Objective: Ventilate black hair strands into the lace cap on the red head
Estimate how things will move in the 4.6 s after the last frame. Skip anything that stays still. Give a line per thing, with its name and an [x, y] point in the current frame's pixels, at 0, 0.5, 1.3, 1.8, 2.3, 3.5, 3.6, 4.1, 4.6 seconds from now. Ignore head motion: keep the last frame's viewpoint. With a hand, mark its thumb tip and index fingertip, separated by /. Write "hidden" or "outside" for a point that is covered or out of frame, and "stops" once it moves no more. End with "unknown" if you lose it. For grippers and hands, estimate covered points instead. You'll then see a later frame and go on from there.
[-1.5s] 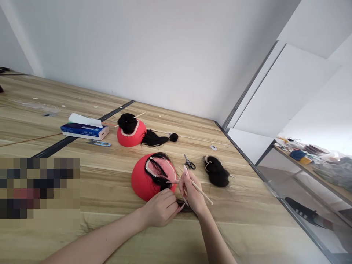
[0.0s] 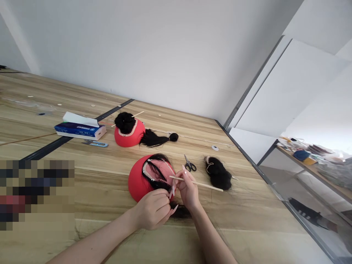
wooden-handled ventilating needle: [196, 183] [201, 182] [199, 181] [198, 179] [198, 182] [192, 172] [193, 172] [197, 178] [194, 181]
left hand: [172, 208]/[168, 217] [173, 201]/[168, 209] [167, 201]/[167, 211] stops
right hand: [182, 171]/[177, 179] [184, 172]/[181, 180] [175, 175]/[174, 184] [174, 177]/[176, 183] [173, 178]/[175, 184] [177, 172]/[172, 181] [177, 173]/[172, 181] [177, 176]/[171, 182] [176, 178]/[173, 183]

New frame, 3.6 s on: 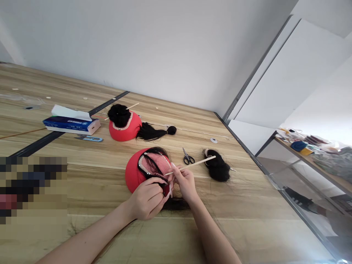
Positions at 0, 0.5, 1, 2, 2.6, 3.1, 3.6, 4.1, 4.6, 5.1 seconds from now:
wooden-handled ventilating needle: [191, 165] [194, 171] [192, 174] [188, 172] [185, 173] [184, 172] [181, 170] stops
left hand: [164, 196]/[164, 205] [164, 195]/[163, 205] [164, 195]/[163, 204] [164, 190]/[163, 197] stops
right hand: [173, 167]/[168, 175] [173, 170]/[168, 176] [173, 172]/[170, 177] [174, 169]/[170, 173] [174, 166]/[173, 177] [174, 168]/[174, 177] [175, 166]/[174, 177] [181, 165]/[177, 169] [176, 168]/[172, 169] [176, 166]/[171, 168]

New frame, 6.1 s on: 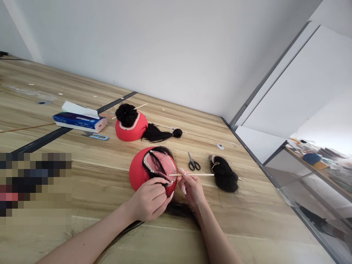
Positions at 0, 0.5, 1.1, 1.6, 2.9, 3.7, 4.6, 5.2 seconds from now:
wooden-handled ventilating needle: [191, 175] [193, 175] [201, 179] [200, 220] [211, 200] [199, 187] stops
right hand: [182, 172]/[178, 172] [181, 172]/[180, 179] [183, 174]/[182, 181] [176, 185]/[173, 186] [194, 169]/[189, 172] [175, 177]/[175, 182] stops

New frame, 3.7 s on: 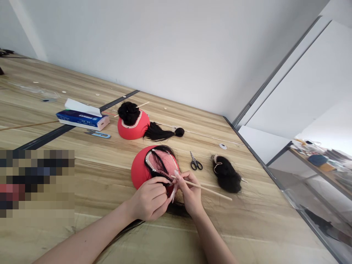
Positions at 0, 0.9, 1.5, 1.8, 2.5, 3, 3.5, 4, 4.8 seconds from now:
wooden-handled ventilating needle: [202, 188] [203, 190] [203, 189] [202, 187] [199, 181] [197, 176] [198, 176] [200, 177] [202, 174]
long bundle of black hair strands: [133, 225] [133, 225] [133, 225] [132, 225] [133, 225] [133, 225] [130, 227] [130, 215] [105, 238]
left hand: [168, 197]/[165, 207] [168, 197]/[166, 207] [168, 197]/[166, 207] [168, 198]/[165, 207] [168, 197]/[165, 207] [168, 196]/[166, 207] [154, 182]/[153, 198] [137, 150]/[131, 169] [168, 180]/[167, 185]
right hand: [178, 176]/[178, 181] [177, 177]/[177, 181] [176, 178]/[177, 181] [176, 177]/[177, 182] [179, 174]/[178, 180] [184, 171]/[174, 177] [185, 170]/[175, 177] [187, 170]/[175, 176] [192, 170]/[183, 176]

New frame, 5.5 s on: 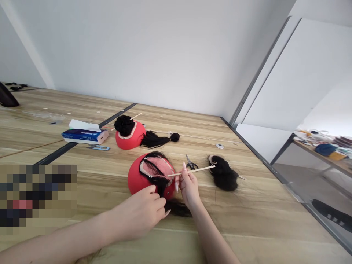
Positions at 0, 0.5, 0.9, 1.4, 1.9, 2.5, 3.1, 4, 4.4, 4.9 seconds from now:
wooden-handled ventilating needle: [191, 171] [192, 170] [191, 170] [189, 171] [188, 172] [183, 174] [183, 174] [182, 172] [184, 173] [189, 171]
long bundle of black hair strands: hidden hidden hidden [119, 217] [104, 228] [118, 235] [108, 235] [111, 237] [112, 238] [116, 242]
left hand: [163, 212]/[161, 213] [171, 223]/[162, 233] [174, 217]/[164, 230] [170, 218]/[163, 232] [174, 219]/[163, 232] [173, 224]/[152, 231] [165, 226]/[141, 230] [161, 229]/[141, 229] [162, 229]/[141, 229] [167, 222]/[147, 225]
right hand: [184, 168]/[178, 173] [184, 168]/[179, 173] [183, 168]/[179, 172] [181, 170]/[177, 173] [180, 170]/[176, 175] [176, 173]/[173, 179] [176, 173]/[173, 179] [176, 170]/[173, 184] [178, 170]/[174, 184] [182, 169]/[178, 174]

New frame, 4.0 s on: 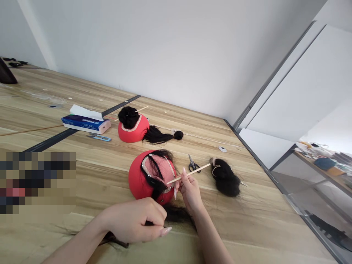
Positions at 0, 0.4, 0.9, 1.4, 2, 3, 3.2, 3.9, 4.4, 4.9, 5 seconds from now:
wooden-handled ventilating needle: [189, 174] [190, 175] [196, 173] [203, 169] [224, 149] hidden outside [169, 228] [176, 253] [196, 185] [175, 158]
long bundle of black hair strands: [113, 239] [113, 239] [117, 244] [117, 245] [110, 247] outside outside outside outside outside outside
red head form with lace cap: [152, 177] [152, 177] [152, 177] [152, 177] [152, 177] [152, 177] [152, 177] [153, 182] [154, 191] [151, 197] [151, 197]
left hand: [166, 234]/[145, 232] [167, 233]/[144, 232] [172, 226]/[150, 227] [175, 220]/[155, 235] [172, 220]/[149, 236] [188, 228]/[171, 240] [183, 229]/[164, 247] [143, 251]/outside outside [101, 221]/[94, 245] [99, 229]/[92, 251]
right hand: [182, 171]/[177, 185] [185, 170]/[179, 184] [190, 170]/[184, 175] [199, 164]/[192, 168] [227, 142]/[214, 149] unknown

